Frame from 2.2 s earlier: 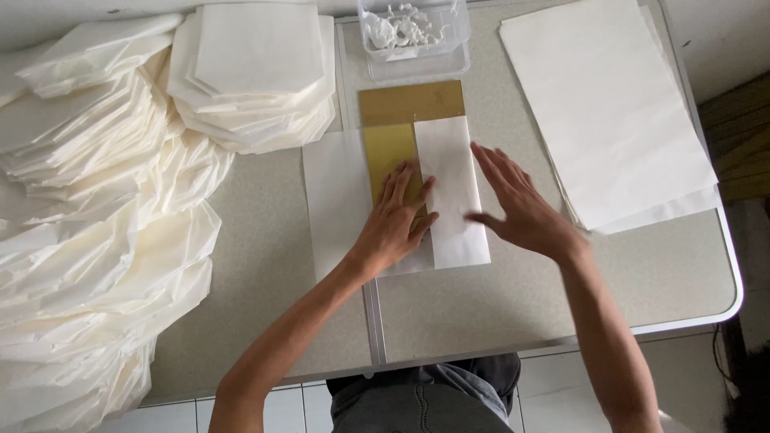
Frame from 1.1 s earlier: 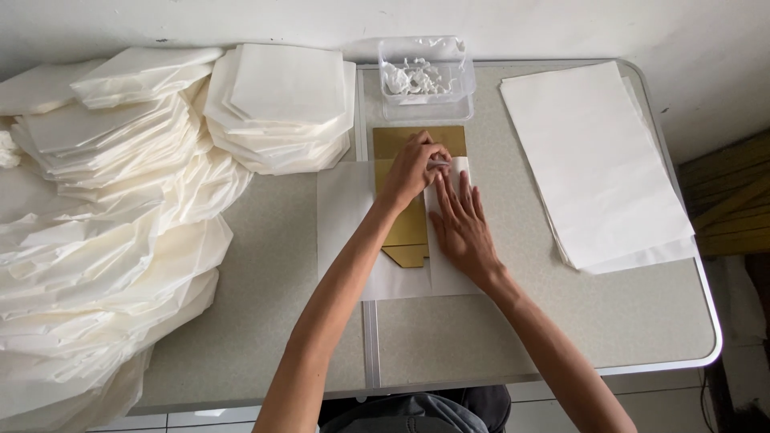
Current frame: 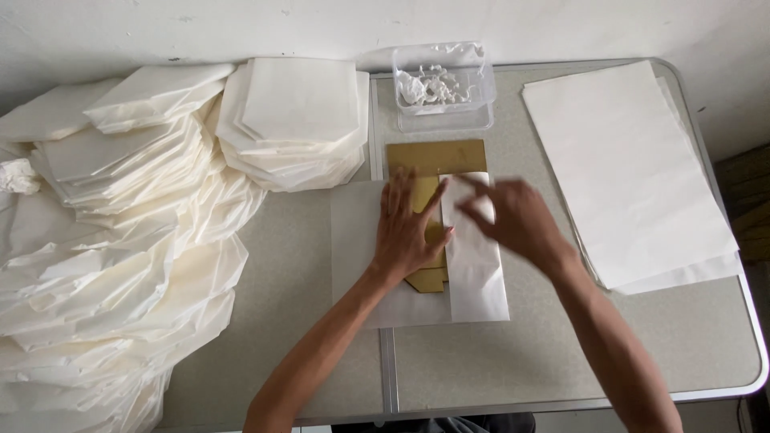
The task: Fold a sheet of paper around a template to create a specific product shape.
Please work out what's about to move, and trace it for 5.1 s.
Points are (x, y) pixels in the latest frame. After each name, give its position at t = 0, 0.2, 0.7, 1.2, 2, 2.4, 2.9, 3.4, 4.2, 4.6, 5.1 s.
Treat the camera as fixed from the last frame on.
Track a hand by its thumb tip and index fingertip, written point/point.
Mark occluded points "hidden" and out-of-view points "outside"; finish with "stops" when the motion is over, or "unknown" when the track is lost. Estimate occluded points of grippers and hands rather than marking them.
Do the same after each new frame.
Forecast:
left hand: (454, 227)/(444, 180) (452, 227)/(443, 184) (453, 225)/(437, 182) (454, 231)/(428, 186) stops
right hand: (459, 208)/(451, 171) (421, 148)/(433, 89) (435, 122)/(443, 85) (457, 192)/(446, 182) (466, 191)/(451, 158) (473, 192)/(448, 184) (467, 196)/(448, 202) (476, 191)/(451, 183) (469, 197)/(446, 170) (470, 197)/(447, 166) (469, 202)/(442, 178)

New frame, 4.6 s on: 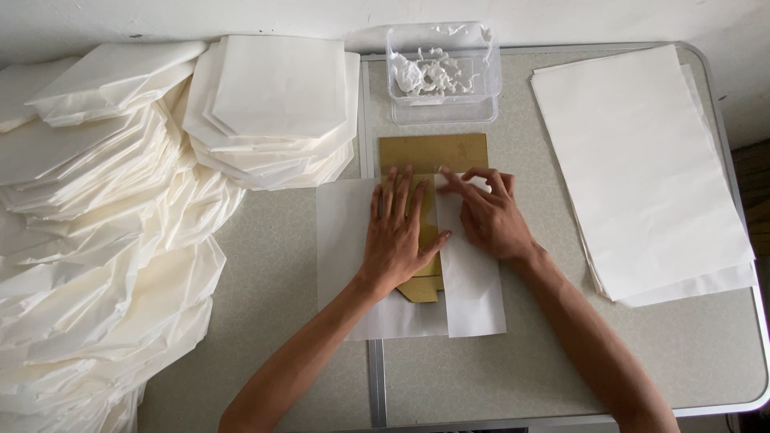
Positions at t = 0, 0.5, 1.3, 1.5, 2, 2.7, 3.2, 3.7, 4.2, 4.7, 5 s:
right hand: (468, 200)/(444, 167) (467, 206)/(437, 180) (470, 195)/(458, 157) (469, 192)/(452, 161) (466, 244)/(461, 248) (456, 313)/(477, 320) (490, 320)/(449, 315) (505, 345)/(453, 322) (478, 358)/(434, 319) (480, 335)/(438, 304) (495, 315)/(456, 311)

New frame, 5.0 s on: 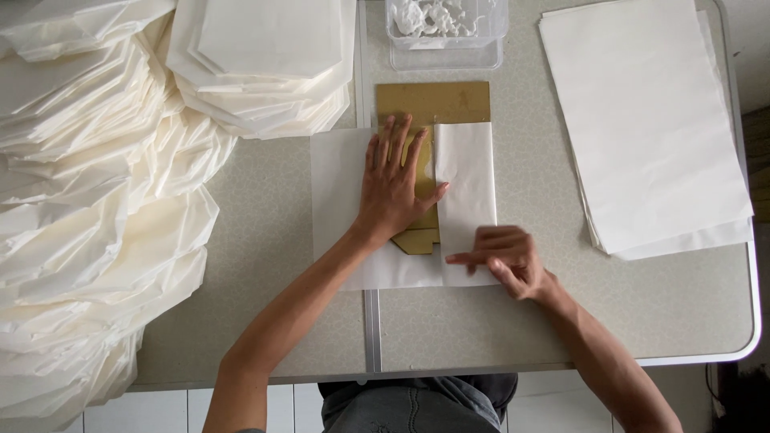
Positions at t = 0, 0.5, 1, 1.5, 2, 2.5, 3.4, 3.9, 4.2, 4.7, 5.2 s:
left hand: (447, 186)/(424, 133) (446, 187)/(424, 132) (448, 187)/(424, 131) (445, 188)/(423, 133) (447, 187)/(424, 132) (446, 188)/(424, 132) (442, 183)/(436, 128) (441, 188)/(439, 138) (441, 194)/(429, 130) (444, 186)/(409, 118) (444, 184)/(444, 132)
right hand: (490, 264)/(452, 261) (455, 266)/(458, 273) (458, 257)/(455, 265) (475, 269)/(457, 277) (468, 252)/(457, 258) (462, 285)/(450, 293) (454, 272)/(465, 176) (436, 182)/(459, 129) (434, 185)/(458, 131) (404, 63)/(420, 22) (430, 69)/(432, 31)

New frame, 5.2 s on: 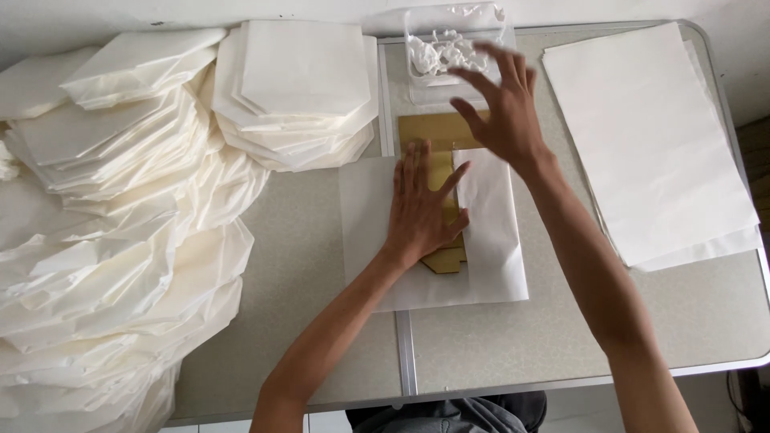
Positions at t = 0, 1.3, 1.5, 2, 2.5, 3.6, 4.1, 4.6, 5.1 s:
left hand: (467, 206)/(467, 158) (443, 202)/(466, 167) stops
right hand: (450, 103)/(453, 70) (496, 204)/(468, 183) (501, 206)/(469, 190) (498, 211)/(472, 218) (498, 215)/(469, 219) (497, 253)/(470, 274) (495, 261)/(461, 271) (495, 245)/(466, 248) (502, 246)/(471, 244)

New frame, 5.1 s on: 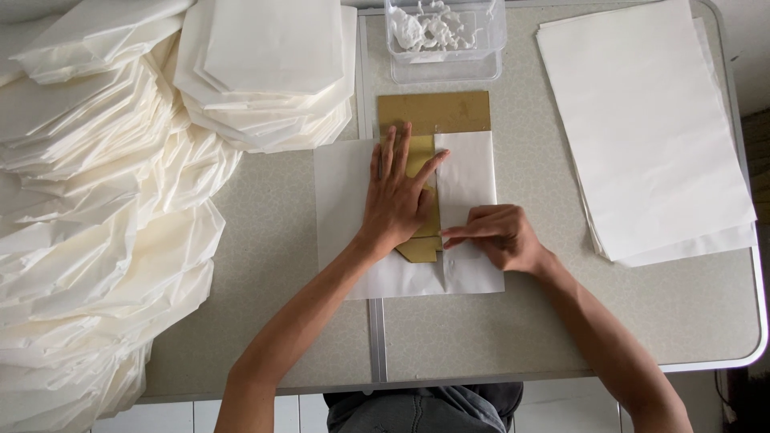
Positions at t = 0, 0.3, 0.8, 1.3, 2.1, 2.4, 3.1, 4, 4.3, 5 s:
white paper sheet: (425, 215) (425, 215) (425, 215) (424, 214) (427, 218) (435, 220) (421, 217) (440, 215) stops
left hand: (421, 191)/(445, 152) (423, 192)/(444, 153) (422, 191)/(445, 153) (421, 188)/(445, 155) (379, 200)/(349, 175) (356, 174)/(336, 135) (373, 221)/(359, 175) (425, 210)/(416, 164) (441, 188)/(438, 144) (458, 255)/(443, 191)
right hand: (478, 235)/(443, 233) (470, 272)/(425, 282) (473, 281)/(425, 287) (464, 199)/(459, 164) (447, 219)/(446, 168) (450, 219)/(449, 167) (456, 211)/(455, 162) stops

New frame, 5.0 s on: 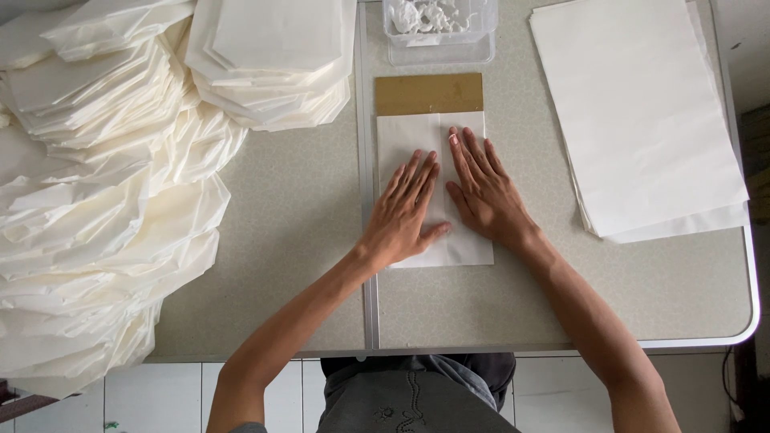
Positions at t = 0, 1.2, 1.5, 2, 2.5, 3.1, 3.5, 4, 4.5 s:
left hand: (451, 229)/(437, 167) (413, 138)/(423, 103) (410, 175)/(423, 143) (395, 238)/(413, 198) (386, 283)/(398, 265) (433, 220)/(432, 215) (419, 265)/(403, 218) (419, 258)/(403, 221) (417, 267)/(418, 244)
right hand: (449, 185)/(452, 137) (450, 182)/(452, 138) (450, 185)/(449, 139) (449, 186)/(448, 140) (449, 187)/(449, 138) (457, 205)/(432, 166) (454, 244)/(446, 186) (456, 272)/(454, 193) (455, 272)/(446, 200)

